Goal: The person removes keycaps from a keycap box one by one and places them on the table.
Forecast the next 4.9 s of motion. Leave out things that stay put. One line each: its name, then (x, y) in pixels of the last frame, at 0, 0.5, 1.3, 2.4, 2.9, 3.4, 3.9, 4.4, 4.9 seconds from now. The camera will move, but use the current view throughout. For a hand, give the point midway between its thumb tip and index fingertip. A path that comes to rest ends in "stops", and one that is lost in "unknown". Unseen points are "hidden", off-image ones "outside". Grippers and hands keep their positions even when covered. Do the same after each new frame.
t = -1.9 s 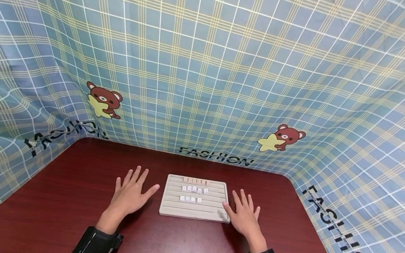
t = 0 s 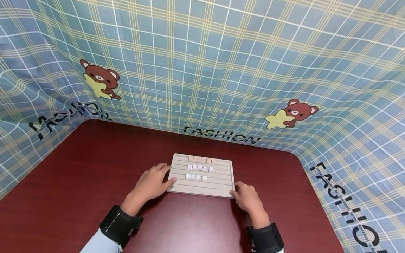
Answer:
white keycap: (188, 176) (188, 176) (190, 175) (184, 170) (165, 167) (156, 169) stops
left hand: (173, 173) (183, 174) (187, 178) (184, 173) (166, 169) (156, 171) (154, 172) (154, 172) (167, 169)

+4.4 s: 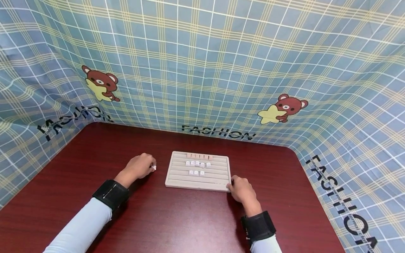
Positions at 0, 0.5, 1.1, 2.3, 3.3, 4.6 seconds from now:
white keycap: (188, 163) (188, 163) (188, 163) (189, 164) (183, 162) (161, 166)
left hand: (153, 169) (165, 165) (188, 168) (188, 167) (181, 165) (159, 168)

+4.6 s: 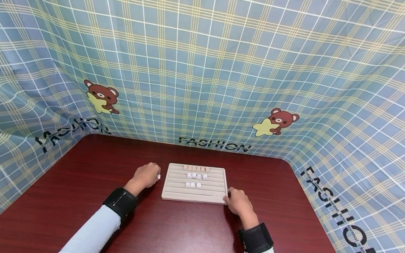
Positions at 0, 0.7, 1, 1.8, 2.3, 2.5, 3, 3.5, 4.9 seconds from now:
white keycap: (188, 185) (188, 185) (188, 185) (188, 185) (188, 185) (188, 185) (186, 183) (178, 181) (161, 179)
left hand: (156, 178) (158, 178) (166, 178) (187, 185) (186, 187) (186, 187) (185, 186) (179, 183) (159, 180)

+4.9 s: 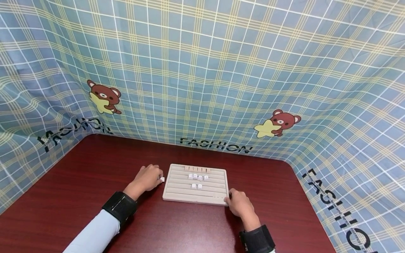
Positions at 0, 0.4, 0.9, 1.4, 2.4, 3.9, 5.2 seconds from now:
white keycap: (190, 176) (190, 176) (190, 176) (190, 176) (191, 177) (188, 176) (144, 181)
left hand: (161, 180) (163, 180) (174, 179) (182, 181) (192, 176) (188, 176) (144, 183)

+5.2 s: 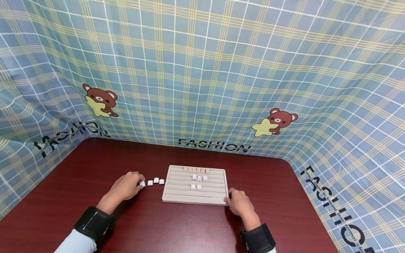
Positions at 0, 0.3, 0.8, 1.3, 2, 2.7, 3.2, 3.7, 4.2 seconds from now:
left hand: (143, 185) (143, 185) (143, 185) (143, 185) (173, 178) (192, 186) (193, 185) (195, 189) (195, 189)

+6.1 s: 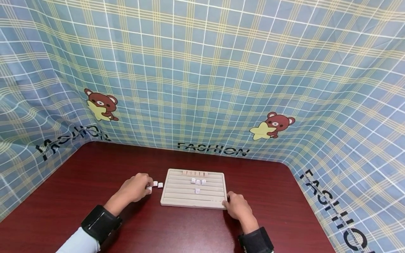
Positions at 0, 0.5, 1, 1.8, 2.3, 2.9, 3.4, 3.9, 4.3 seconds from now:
left hand: (151, 191) (147, 195) (147, 196) (169, 192) (189, 192) (198, 190) (197, 192) (197, 193) (193, 189)

